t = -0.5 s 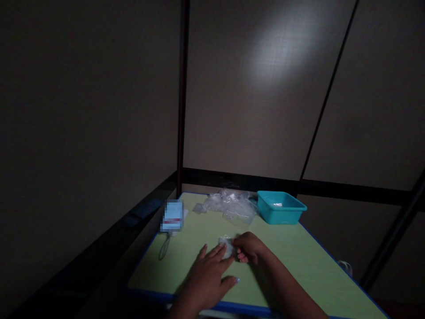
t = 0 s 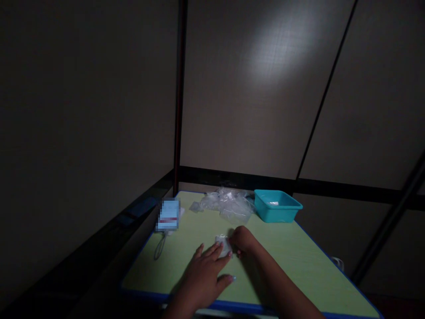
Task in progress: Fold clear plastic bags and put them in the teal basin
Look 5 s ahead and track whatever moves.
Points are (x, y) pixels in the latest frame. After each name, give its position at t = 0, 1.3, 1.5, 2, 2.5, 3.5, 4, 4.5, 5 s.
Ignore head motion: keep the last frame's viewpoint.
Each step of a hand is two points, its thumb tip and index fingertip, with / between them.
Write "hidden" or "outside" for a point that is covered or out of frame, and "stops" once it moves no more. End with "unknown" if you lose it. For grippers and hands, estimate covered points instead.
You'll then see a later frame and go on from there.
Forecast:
small folded clear plastic bag: (223, 245) (226, 247) (224, 239) (223, 246) (224, 242) (224, 238) (223, 235) (223, 237) (229, 236)
right hand: (231, 242)/(235, 244) (229, 239)/(231, 235) (230, 237)/(233, 238) (228, 243)/(230, 246) (230, 237)/(233, 234) (230, 234)/(229, 229) (230, 234)/(229, 234) (228, 235)/(227, 232) (235, 233)/(237, 239)

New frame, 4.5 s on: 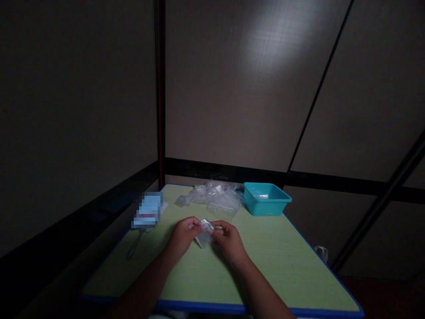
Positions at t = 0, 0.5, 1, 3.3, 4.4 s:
small folded clear plastic bag: (205, 233) (211, 232) (257, 229) (263, 220) (263, 219)
teal plastic basin: (266, 199) (266, 199) (266, 199) (260, 217) (260, 218)
left hand: (205, 227)/(202, 228) (206, 221)/(205, 221) (248, 208)/(248, 194) (263, 241)/(266, 233) (264, 237)/(265, 232)
right hand: (210, 231)/(210, 227) (217, 228)/(220, 235) (265, 226)/(266, 235) (262, 210)/(265, 206) (261, 205)/(263, 204)

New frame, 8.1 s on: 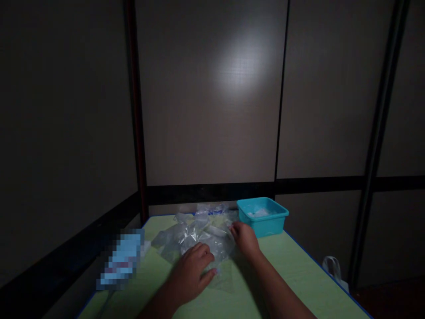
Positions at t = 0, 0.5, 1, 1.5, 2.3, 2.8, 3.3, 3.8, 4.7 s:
large clear plastic bag: (214, 251) (207, 254) (205, 253) (201, 252) (200, 248) (202, 252) (195, 258) (200, 254) (203, 240)
left hand: (214, 269)/(217, 264) (208, 256)/(208, 244) (192, 234)/(191, 243) (195, 238)/(191, 245) (181, 227)/(192, 234) (201, 245)/(202, 242) (197, 245)/(197, 243) (198, 243)/(199, 238) (183, 234)/(182, 229)
right hand: (232, 228)/(233, 233) (206, 243)/(212, 248) (216, 231)/(223, 242) (211, 242)/(215, 249) (211, 245)/(215, 253) (208, 243)/(214, 259) (204, 249)/(202, 263) (205, 250)/(207, 254) (221, 230)/(215, 218)

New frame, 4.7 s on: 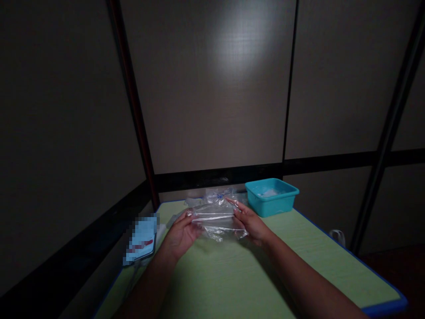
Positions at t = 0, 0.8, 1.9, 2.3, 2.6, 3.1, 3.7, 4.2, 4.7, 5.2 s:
large clear plastic bag: (216, 220) (214, 233) (218, 239) (218, 241) (226, 265) (231, 267) (234, 264) (234, 269) (233, 278) (236, 281)
left hand: (197, 215)/(194, 211) (201, 218)/(195, 205) (200, 222)/(202, 215) (198, 220)/(199, 220) (213, 236)/(212, 234) (222, 288)/(219, 236) (228, 294)/(222, 237) (229, 299)/(234, 247) (220, 251)/(213, 248) (224, 283)/(215, 258)
right hand: (234, 209)/(226, 199) (224, 226)/(222, 225) (234, 227)/(236, 230) (236, 241)/(242, 236) (234, 239)/(243, 243) (236, 238)/(242, 245) (241, 236)/(227, 230) (249, 197)/(241, 202) (251, 202)/(243, 201) (232, 214)/(233, 220)

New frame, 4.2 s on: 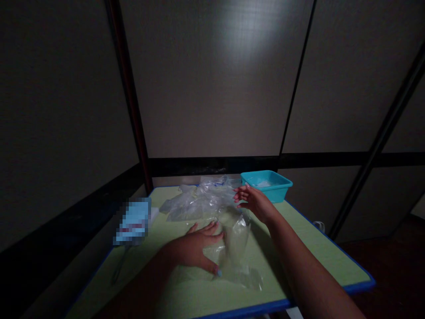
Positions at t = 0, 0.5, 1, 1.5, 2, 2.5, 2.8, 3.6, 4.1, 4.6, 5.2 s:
large clear plastic bag: (224, 251) (223, 259) (225, 262) (225, 261) (223, 258) (220, 258) stops
left hand: (217, 277)/(225, 232) (212, 234)/(206, 231) (213, 263)/(206, 241) (214, 263)/(206, 240) (205, 223)/(199, 223) (202, 229)/(195, 224) (201, 228)/(196, 221) (197, 226)/(196, 225) (200, 219)/(198, 223) (201, 223)/(197, 220) (197, 222)/(195, 209)
right hand: (245, 185)/(236, 190) (246, 190)/(238, 189) (226, 201)/(226, 206) (225, 203)/(223, 205) (227, 201)/(226, 204) (225, 216)/(229, 213) (225, 214)/(228, 210) (224, 218)/(229, 216) (226, 220)/(228, 218) (231, 231)/(228, 228) (222, 215)/(217, 214)

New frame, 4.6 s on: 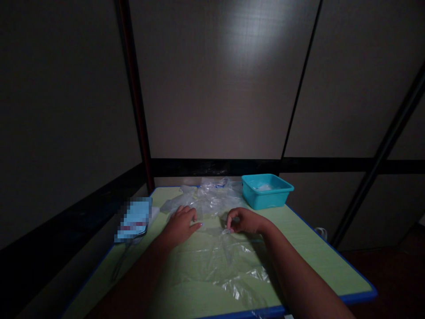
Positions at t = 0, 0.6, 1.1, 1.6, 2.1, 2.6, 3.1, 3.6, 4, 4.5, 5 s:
large clear plastic bag: (218, 262) (218, 262) (209, 265) (211, 265) (214, 267) (213, 266) (216, 262) (222, 261) stops
left hand: (201, 224)/(197, 222) (197, 223)/(196, 210) (192, 222)/(191, 206) (213, 226)/(215, 208) (217, 233)/(215, 216) (218, 235)/(215, 216) (215, 230)/(213, 209) (218, 246)/(218, 221) (218, 247)/(219, 222) unknown
right hand: (230, 234)/(228, 231) (222, 217)/(216, 216) (207, 246)/(201, 224) (209, 248)/(208, 223) (209, 249)/(205, 227) (209, 250)/(206, 223) (213, 241)/(213, 214) (235, 226)/(231, 227) (230, 246)/(231, 237) (228, 231)/(230, 233) (223, 241)/(223, 226)

